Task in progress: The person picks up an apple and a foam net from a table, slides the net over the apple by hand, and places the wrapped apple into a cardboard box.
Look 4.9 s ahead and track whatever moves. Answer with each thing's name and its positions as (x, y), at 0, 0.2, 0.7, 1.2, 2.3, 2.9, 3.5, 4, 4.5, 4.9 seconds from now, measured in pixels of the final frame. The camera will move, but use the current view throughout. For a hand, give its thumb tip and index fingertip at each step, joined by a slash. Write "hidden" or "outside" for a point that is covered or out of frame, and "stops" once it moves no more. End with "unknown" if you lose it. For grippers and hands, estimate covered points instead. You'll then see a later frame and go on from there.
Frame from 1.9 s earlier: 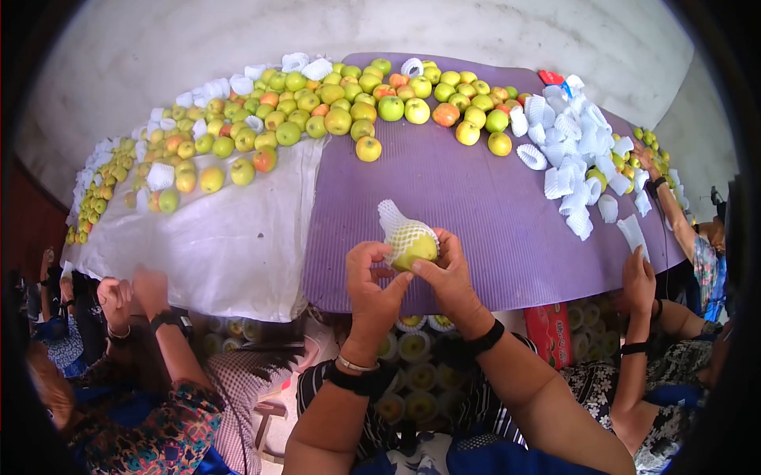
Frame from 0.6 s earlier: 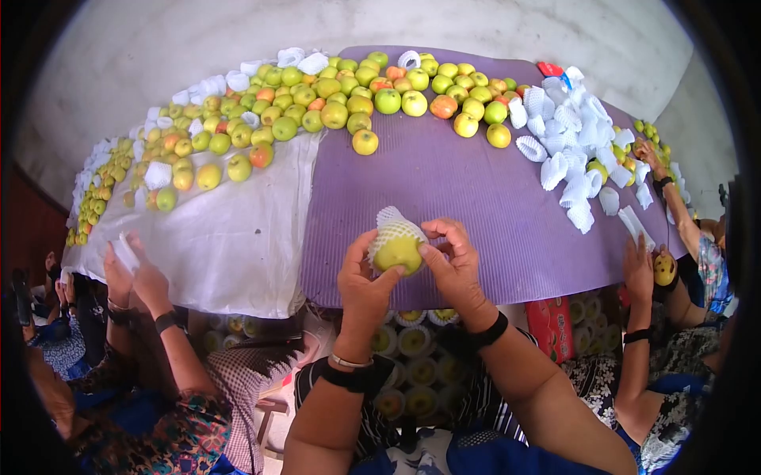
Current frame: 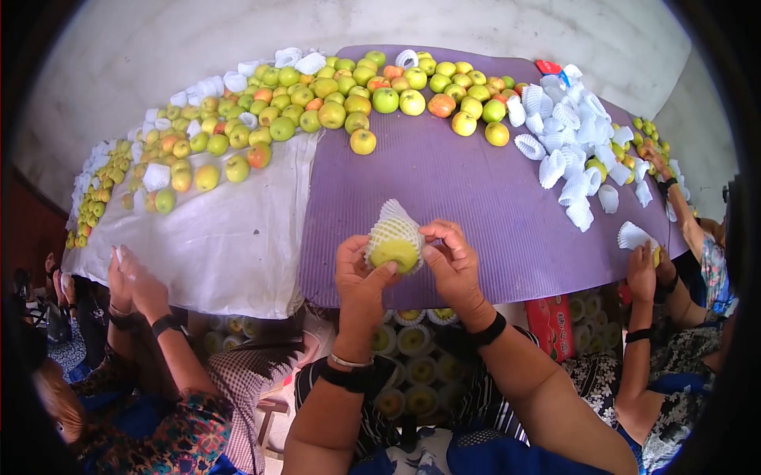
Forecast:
yellow-green apple: (394, 249) (391, 248) (386, 252) (396, 258) (398, 245) (385, 244) (419, 266) (425, 272) (397, 244) (393, 244)
white foam net: (394, 230) (394, 231) (395, 243) (408, 251) (399, 241) (385, 253) (412, 266) (418, 272) (400, 253) (395, 253)
left hand: (391, 263)/(369, 239) (383, 260)/(365, 239) (383, 256)/(380, 235) (393, 258)/(386, 238) (371, 257)/(374, 233) (349, 256)/(382, 226) (398, 267)/(405, 236) (400, 270)/(413, 243) (359, 247)/(393, 231) (355, 250)/(384, 231)
right hand: (424, 251)/(422, 235) (417, 257)/(419, 237) (416, 266)/(423, 241) (440, 239)/(440, 232) (400, 272)/(398, 258) (414, 275)/(417, 271) (443, 246)/(437, 228) (446, 232)/(435, 238) (441, 244)/(434, 226) (437, 246)/(428, 247)

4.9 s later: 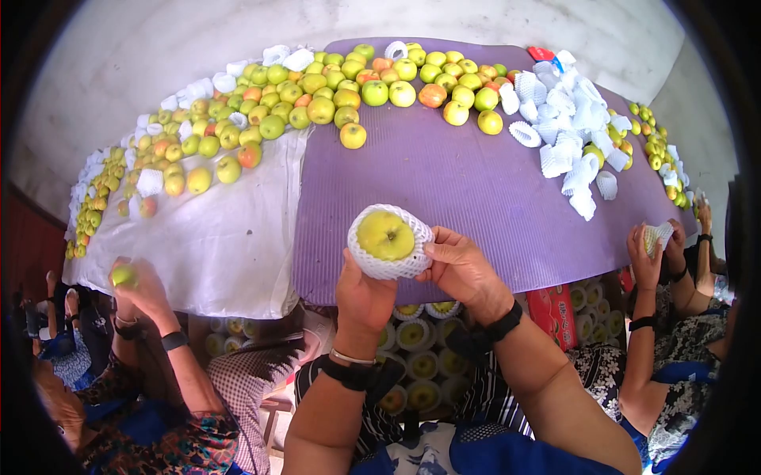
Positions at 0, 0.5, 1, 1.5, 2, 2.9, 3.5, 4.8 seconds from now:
yellow-green apple: (386, 239) (381, 243) (410, 277) (448, 336) (452, 353) (455, 326) stops
white foam net: (389, 247) (382, 248) (404, 278) (442, 333) (452, 353) (454, 326) stops
left hand: (346, 246)/(376, 225) (348, 243)/(375, 226) (364, 263)/(398, 269) (415, 324)/(442, 334) (449, 368)/(446, 353) (455, 331)/(450, 326) (461, 328)/(457, 325) (436, 317)/(446, 316)
right hand: (429, 239)/(421, 240) (412, 262)/(419, 239) (406, 324)/(394, 243) (456, 362)/(438, 331) (462, 362)/(458, 347) (492, 349)/(485, 345) (484, 348)/(478, 346) (563, 219)/(571, 201)

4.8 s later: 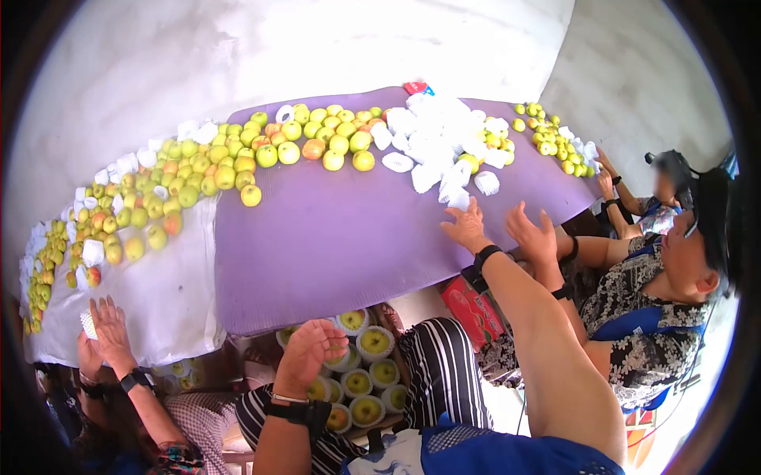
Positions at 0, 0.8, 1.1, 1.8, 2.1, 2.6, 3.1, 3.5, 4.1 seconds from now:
white foam net: (458, 199) (288, 284) (272, 303) (296, 290) (295, 281) (296, 278) (269, 293) (263, 290) (309, 326)
left hand: (319, 329)/(331, 328) (273, 306)/(292, 300) (276, 301)/(279, 290) (294, 307)/(284, 309) (288, 298)/(276, 307) (270, 281)/(283, 284) (264, 284)/(267, 272) (266, 285)/(263, 268) (334, 310)/(321, 316)
right hand: (442, 227)/(449, 210) (316, 297)/(310, 298) (301, 313)/(297, 314) (321, 284)/(321, 276) (320, 274)/(321, 264) (327, 275)/(318, 264) (293, 295)/(282, 261) (284, 329)/(280, 324) (290, 314)/(292, 310)

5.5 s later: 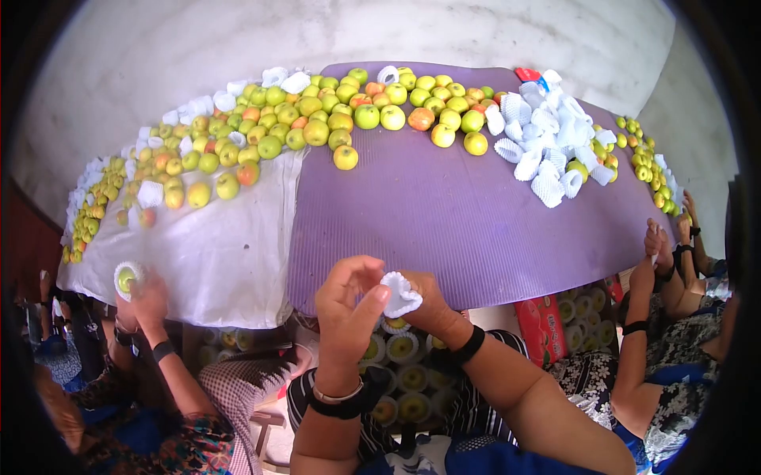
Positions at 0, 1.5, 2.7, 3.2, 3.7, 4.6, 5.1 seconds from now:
white foam net: (398, 294) (323, 257) (328, 255) (345, 251) (331, 243) (363, 246) (373, 243)
yellow apple: (476, 144) (471, 148) (399, 234) (383, 258) (375, 275) (389, 248) (378, 259)
left hand: (373, 285)/(377, 266) (297, 266)/(299, 258) (311, 254)/(310, 254) (336, 255)/(327, 256) (349, 256)/(338, 258) (369, 265)/(368, 260) (380, 269)/(363, 249)
right hand: (382, 297)/(390, 293) (474, 147)/(481, 130) (417, 241)/(397, 219) (399, 280)/(381, 239) (397, 288)/(369, 259) (386, 266)/(389, 238) (377, 276)/(385, 237)

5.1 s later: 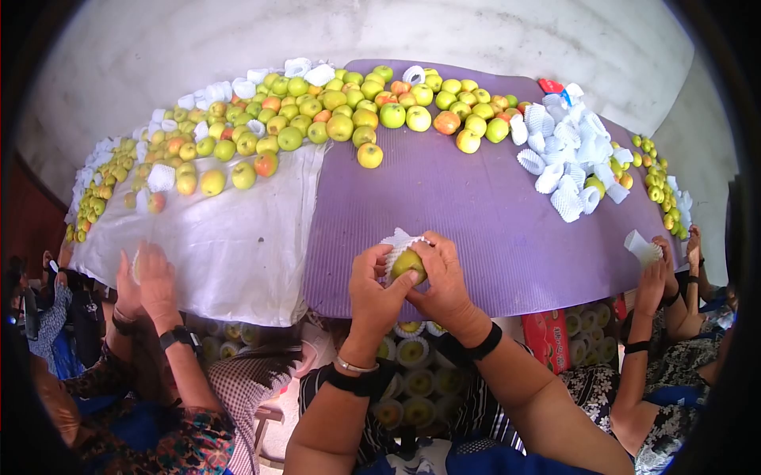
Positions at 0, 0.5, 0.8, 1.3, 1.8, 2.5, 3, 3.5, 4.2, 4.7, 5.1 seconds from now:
white foam net: (401, 247) (406, 246) (402, 239) (408, 244) (419, 252) (415, 256) (396, 246) (409, 254) (439, 279) (427, 265) (413, 268)
yellow apple: (407, 265) (406, 259) (401, 254) (393, 255) (402, 260) (408, 264) (399, 253) (407, 255) (444, 277) (429, 258) (414, 262)
left hand: (405, 274)/(389, 252) (400, 266)/(385, 245) (398, 265)/(379, 241) (400, 264)/(380, 239) (403, 266)/(391, 243) (415, 269)/(401, 246) (379, 259)/(382, 236) (392, 262)/(390, 236) (427, 286)/(429, 254) (400, 261)/(420, 245) (386, 259)/(415, 245)
right hand: (401, 281)/(415, 242) (429, 256)/(428, 248) (421, 265)/(427, 256) (436, 253)/(452, 232) (444, 246)/(447, 243) (433, 258)/(429, 240) (399, 284)/(394, 272) (433, 259)/(443, 234) (451, 239)/(441, 247) (454, 237)/(445, 242) (445, 246)/(430, 244)

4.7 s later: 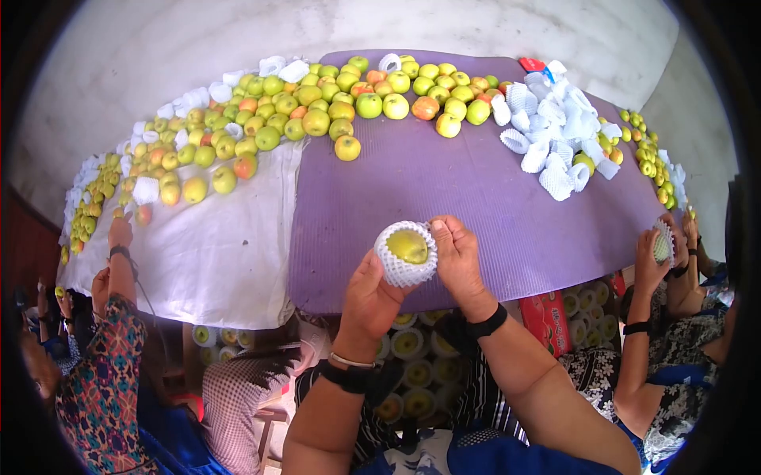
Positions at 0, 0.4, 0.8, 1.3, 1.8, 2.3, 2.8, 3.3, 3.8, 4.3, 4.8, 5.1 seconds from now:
white foam net: (405, 256) (392, 261) (375, 270) (385, 290) (406, 383) (408, 371) (406, 368) (406, 374) stops
yellow apple: (407, 249) (393, 254) (380, 267) (393, 289) (410, 380) (408, 370) (406, 367) (406, 373) stops
white foam net: (555, 182) (555, 182) (555, 182) (555, 182) (555, 182) (555, 182) (555, 182) (555, 182) (557, 181) (449, 229) (390, 263) (401, 244)
left hand: (378, 254)/(399, 236) (365, 253)/(394, 237) (351, 257)/(378, 245) (353, 260)/(388, 267) (317, 260)/(354, 265) (320, 258)/(354, 263) (336, 250)/(368, 256) (339, 252)/(367, 256) (349, 253)/(373, 256) (379, 256)/(391, 253) (386, 261)/(386, 258) (392, 261)/(379, 261)
right hand: (434, 225)/(426, 231) (426, 236)/(411, 234) (404, 273)/(409, 218) (391, 304)/(385, 261) (398, 387)/(407, 366) (401, 370)/(419, 351) (400, 370)/(413, 351) (415, 373)/(419, 350) (548, 202)/(555, 190) (473, 217)/(461, 218) (402, 273)/(393, 250) (416, 260)/(418, 246)

